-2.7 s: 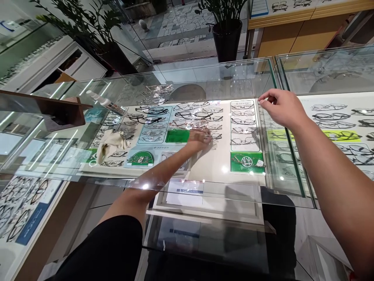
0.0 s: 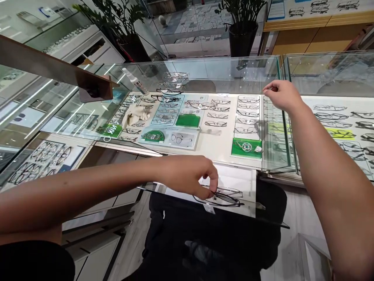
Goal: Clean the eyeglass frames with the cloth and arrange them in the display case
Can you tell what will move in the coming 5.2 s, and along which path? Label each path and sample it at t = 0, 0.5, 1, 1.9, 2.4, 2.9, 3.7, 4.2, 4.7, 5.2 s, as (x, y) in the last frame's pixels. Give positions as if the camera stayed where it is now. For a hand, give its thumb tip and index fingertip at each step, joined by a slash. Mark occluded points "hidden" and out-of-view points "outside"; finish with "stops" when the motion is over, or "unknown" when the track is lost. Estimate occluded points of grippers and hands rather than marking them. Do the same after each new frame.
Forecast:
dark metal-rimmed eyeglasses bunch: (221, 197) (215, 169) (216, 137) stops
left hand: (209, 197)/(211, 196) (216, 171)/(214, 172) (213, 138)/(213, 140) (215, 141)/(214, 137) (215, 140)/(215, 138) (215, 140)/(215, 137) (212, 144)/(211, 146) (212, 146)/(214, 141) (215, 144)/(215, 138) (214, 143)/(213, 138)

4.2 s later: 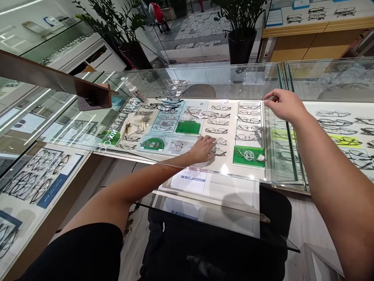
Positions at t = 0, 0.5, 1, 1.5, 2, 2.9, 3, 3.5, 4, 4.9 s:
thin rose-gold eyeglasses: (197, 112) (197, 112) (197, 112) (197, 112) (197, 112) (213, 128) (216, 153) (215, 178) (216, 163) (213, 164)
left hand: (214, 153)/(215, 148) (216, 151)/(217, 145) (215, 150)/(215, 145) (215, 150)/(215, 145) (211, 191)/(216, 184) (200, 139)/(209, 131) (198, 169)/(215, 156) (205, 193)/(214, 181) (209, 176)/(213, 169) (160, 107)/(163, 107)

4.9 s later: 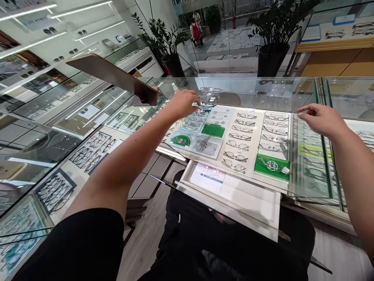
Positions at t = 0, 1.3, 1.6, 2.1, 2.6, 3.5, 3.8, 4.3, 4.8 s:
black-rimmed eyeglasses: (199, 108) (210, 183) (209, 164) (208, 147) stops
dark slim-framed eyeglasses: (205, 103) (205, 103) (205, 103) (205, 103) (205, 103) (206, 104) (205, 104) (206, 181) (223, 171)
left hand: (199, 107)/(200, 108) (203, 180)/(205, 182) (202, 159)/(203, 162) (204, 147)/(205, 147) (204, 148)/(206, 144) (201, 109)/(205, 107) (200, 111)/(205, 104) (193, 198)/(205, 180) (222, 192)/(225, 175)

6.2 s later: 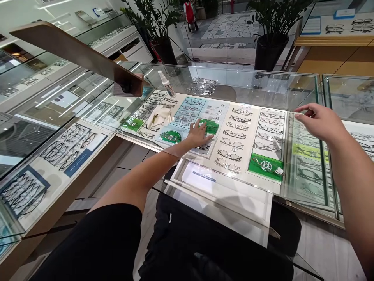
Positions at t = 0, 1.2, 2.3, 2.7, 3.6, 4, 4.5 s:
light thin-framed eyeglasses: (204, 89) (193, 86) (168, 176) (187, 176) (207, 122) (204, 112) (205, 111)
left hand: (214, 136)/(208, 128) (132, 114)/(120, 113) (134, 115)/(124, 114) (134, 115)/(121, 114) (132, 114)/(121, 113) stops
right hand: (296, 116)/(295, 114) (197, 85)/(201, 89) (167, 191)/(174, 162) (183, 207)/(198, 179) (196, 134)/(210, 122) (196, 119)/(210, 112) (196, 119)/(207, 116)

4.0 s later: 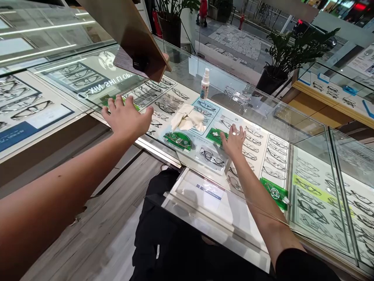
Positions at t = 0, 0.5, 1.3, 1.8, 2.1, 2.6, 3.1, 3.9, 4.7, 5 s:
silver thin-framed eyeglasses: (237, 96) (237, 96) (237, 96) (237, 96) (237, 96) (237, 96) (235, 98) (236, 139) (209, 210) (220, 190)
right hand: (222, 131)/(231, 126) (215, 129)/(222, 127) (190, 154)/(198, 155) (187, 212)/(214, 226) (227, 133)/(239, 149) (239, 96)/(241, 94) (240, 101)/(237, 106) (228, 152)/(233, 140) (216, 266)/(214, 210) (216, 203)/(222, 181)

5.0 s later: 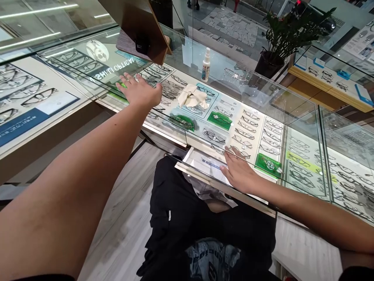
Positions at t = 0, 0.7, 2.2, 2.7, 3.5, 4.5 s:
silver thin-framed eyeglasses: (222, 158) (228, 115) (227, 106) stops
right hand: (219, 166)/(223, 152) (218, 124)/(225, 115) (223, 106)/(223, 108) (217, 98)/(216, 107) (185, 162)/(209, 174) (230, 79)/(233, 81)

